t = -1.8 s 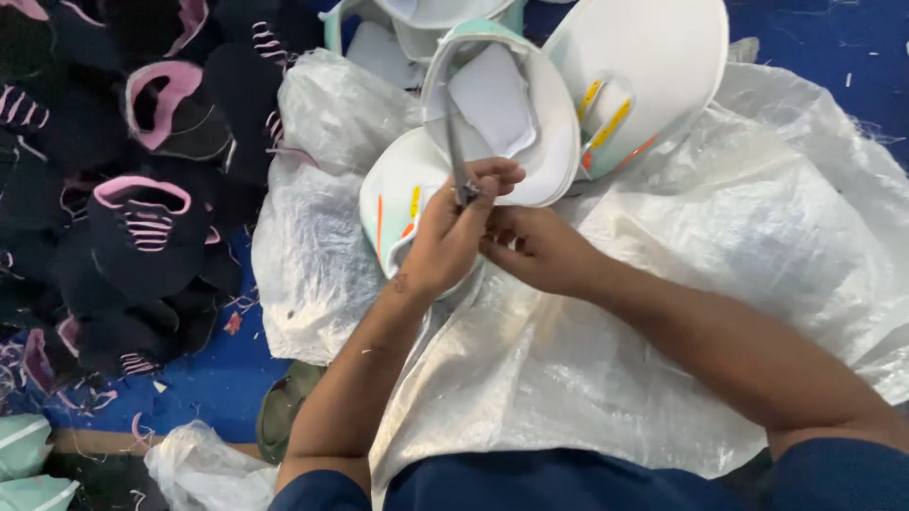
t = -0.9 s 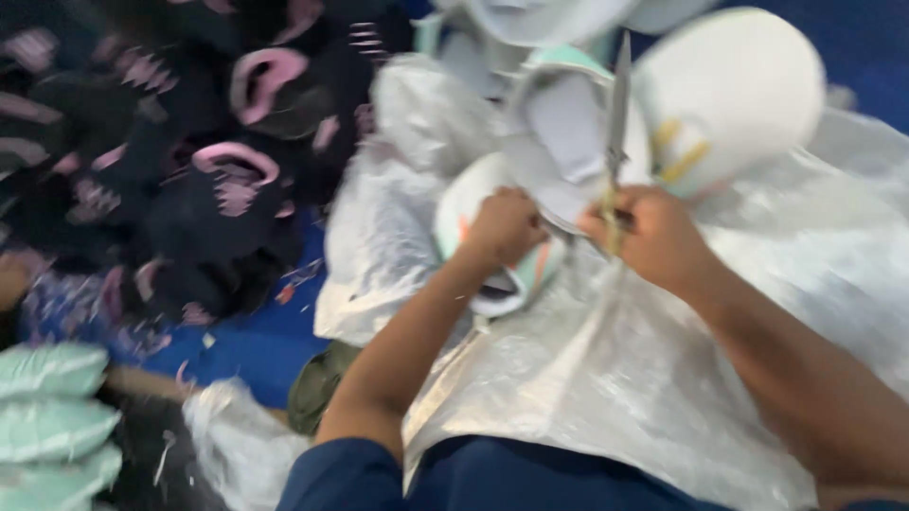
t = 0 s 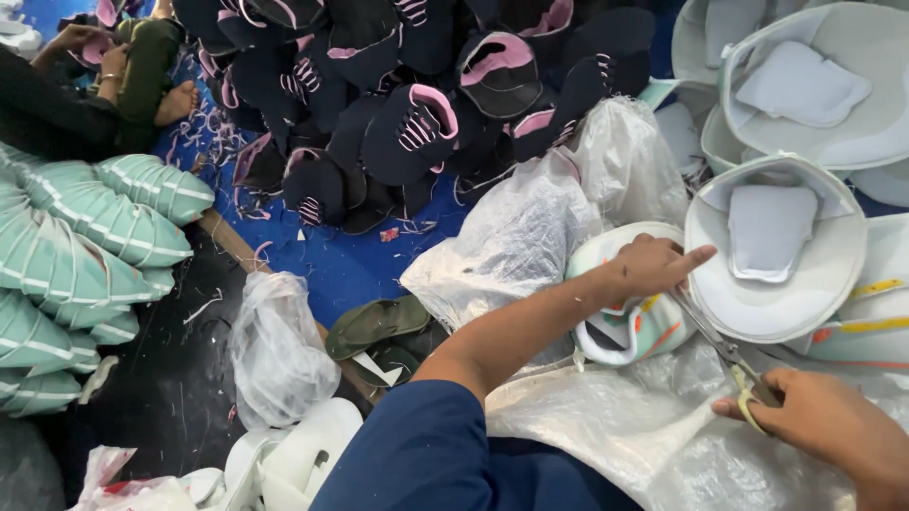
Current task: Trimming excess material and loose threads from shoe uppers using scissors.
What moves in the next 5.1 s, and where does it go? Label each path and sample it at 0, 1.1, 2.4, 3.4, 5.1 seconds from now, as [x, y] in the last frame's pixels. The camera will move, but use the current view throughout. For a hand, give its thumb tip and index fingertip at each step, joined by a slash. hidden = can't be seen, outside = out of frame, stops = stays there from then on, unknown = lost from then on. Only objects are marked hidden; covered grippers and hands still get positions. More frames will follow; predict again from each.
metal scissors with yellowish handles: [726, 352] [718, 330] [749, 345] [852, 282] [780, 346]
white and mint shoe upper with orange stripes: [632, 295] [638, 295] [642, 305] [632, 277] [673, 341]
left hand: [712, 252]/[679, 294] [725, 261]/[699, 289] [693, 235]/[681, 221] [716, 326]/[756, 301] [690, 302]/[705, 298]
right hand: [720, 408]/[782, 416] [721, 382]/[767, 379] [754, 385]/[795, 393] [822, 330]/[826, 344] [827, 384]/[835, 388]

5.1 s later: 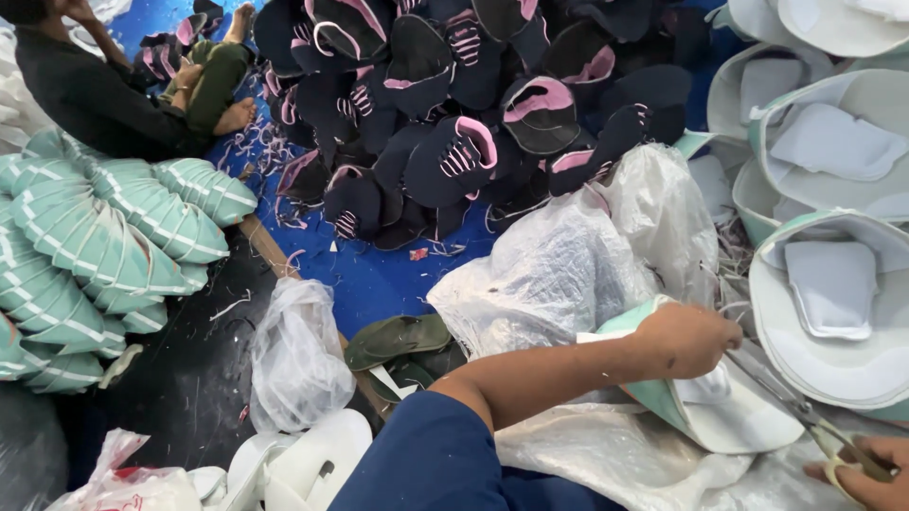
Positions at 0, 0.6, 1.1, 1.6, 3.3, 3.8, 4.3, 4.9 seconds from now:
metal scissors with yellowish handles: [802, 409] [778, 417] [780, 419] [808, 470] hidden hidden [807, 460] [788, 464]
white and mint shoe upper with orange stripes: [696, 386] [696, 387] [698, 387] [703, 410] [701, 378] [696, 395] [696, 406] [706, 387]
left hand: [716, 349]/[731, 347] [757, 352]/[723, 357] [753, 349]/[720, 354] [737, 354]/[724, 353] [762, 334]/[727, 341] [699, 389]/[706, 374] [681, 372]/[680, 371] [723, 368]/[725, 366]
right hand: [851, 454]/[860, 459] [808, 474]/[830, 440] [810, 478]/[830, 444] outside unknown

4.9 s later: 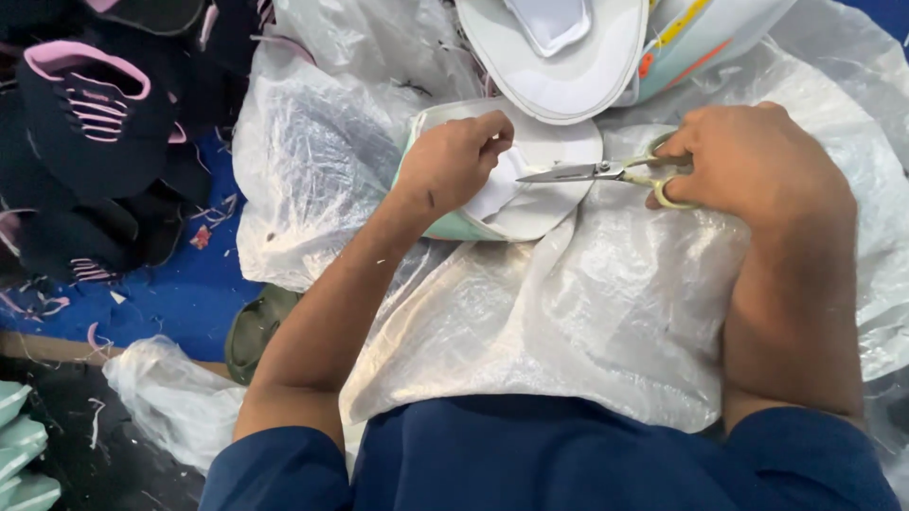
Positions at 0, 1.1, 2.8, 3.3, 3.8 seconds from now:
metal scissors with yellowish handles: [608, 170] [689, 60] [849, 70] [803, 77] [793, 93]
white and mint shoe upper with orange stripes: [504, 173] [498, 179] [674, 74] [651, 91] [650, 104]
left hand: [501, 143]/[502, 137] [435, 160]/[414, 105] unknown
right hand: [655, 206]/[664, 156] [664, 73]/[689, 93] [765, 29]/[797, 28] [749, 31]/[769, 27] [748, 35]/[761, 66]

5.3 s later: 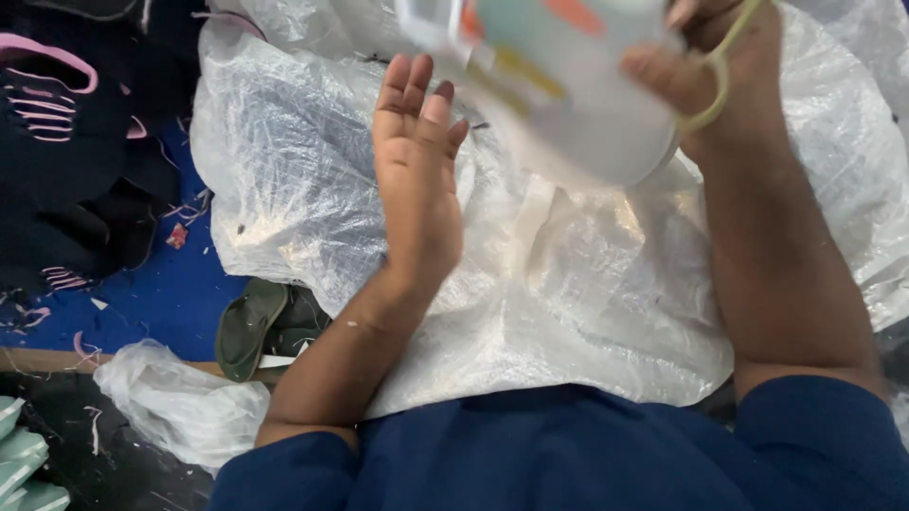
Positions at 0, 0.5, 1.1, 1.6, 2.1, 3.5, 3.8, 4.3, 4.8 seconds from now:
metal scissors with yellowish handles: [714, 64] [624, 75] [550, 62] [557, 67] [560, 67] [564, 85] [554, 89] [588, 76] [556, 88]
white and mint shoe upper with orange stripes: [554, 71] [497, 105] [334, 58] [329, 58] [340, 62] [351, 54] [389, 65] [355, 35] [380, 53]
left hand: [439, 109]/[419, 61] [422, 105]/[429, 88] [376, 110]/[348, 80] [383, 113]/[353, 81] [403, 123]/[384, 97] [378, 125]/[370, 83] [421, 142]/[412, 105] [423, 123]/[419, 103] [503, 151]/[500, 138]
right hand: [640, 49]/[660, 10] [564, 142]/[585, 111] [542, 127]/[607, 53] [550, 124]/[610, 72] [559, 121]/[616, 90] [550, 144]/[619, 91] [546, 153]/[604, 102] [560, 156]/[622, 108] [537, 166]/[594, 105]

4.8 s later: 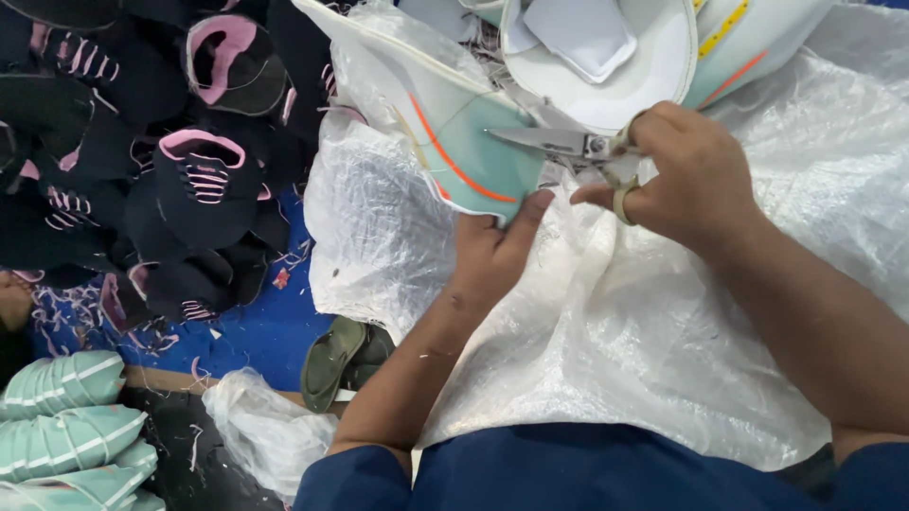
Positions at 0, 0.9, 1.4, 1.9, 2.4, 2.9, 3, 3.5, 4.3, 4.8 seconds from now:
metal scissors with yellowish handles: [594, 148] [582, 158] [590, 151] [615, 108] [866, 83] [716, 83] [733, 77] [738, 74] [700, 84] [690, 101]
white and mint shoe upper with orange stripes: [447, 121] [482, 127] [479, 124] [501, 103] [506, 105] [580, 114] [610, 103] [617, 106] [541, 101] [548, 106]
left hand: [545, 198]/[543, 188] [539, 212]/[537, 197] [533, 202]/[530, 186] [533, 219]/[539, 197] [530, 220]/[536, 197] [564, 235]/[564, 206] [571, 230]/[551, 194] [634, 308]/[661, 276] [551, 209]/[534, 168] [554, 212]/[547, 172]
right hand: [576, 213]/[629, 162] [580, 235]/[604, 195] [589, 224]/[632, 192] [599, 165]/[624, 152] [832, 39]/[821, 69] [623, 164]/[611, 118] [637, 150]/[627, 106] [642, 135]/[636, 97] [611, 166]/[609, 135] [608, 167]/[609, 125]

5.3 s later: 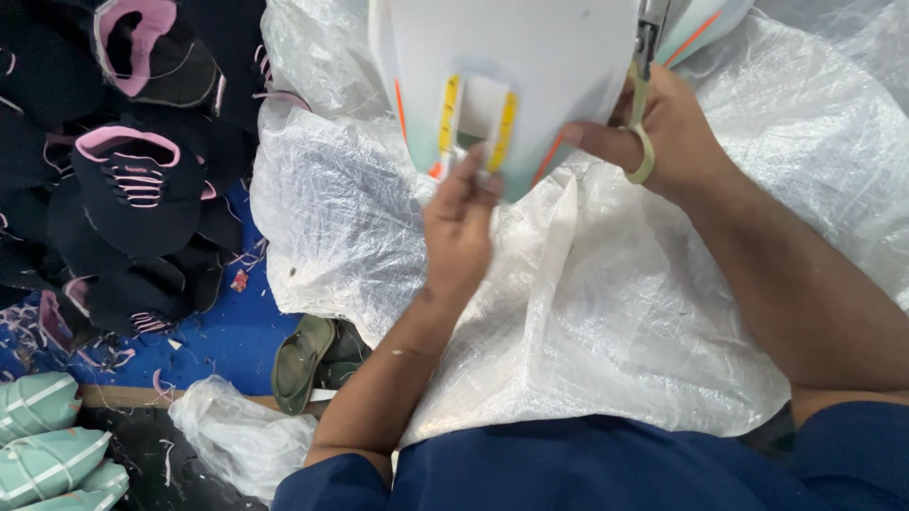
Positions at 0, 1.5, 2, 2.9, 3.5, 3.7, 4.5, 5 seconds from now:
metal scissors with yellowish handles: [645, 50] [572, 133] [541, 114] [550, 95] [567, 92] [587, 67] [672, 52] [688, 41]
white and mint shoe upper with orange stripes: [504, 78] [208, 147] [309, 145] [395, 165] [397, 166] [363, 157] [508, 161] [526, 154]
left hand: [488, 178]/[479, 142] [375, 213]/[402, 215] [374, 212]/[406, 207] [381, 210]/[421, 193] [385, 204]/[429, 182] [384, 205]/[431, 181] [393, 168]/[469, 122] [410, 222]/[471, 160]
right hand: [571, 141]/[576, 103] [556, 199]/[585, 145] [542, 187]/[595, 151] [548, 162]/[590, 132] [564, 155]/[590, 138] [576, 135]/[601, 139] [599, 102]/[605, 90] [626, 75]/[650, 52]

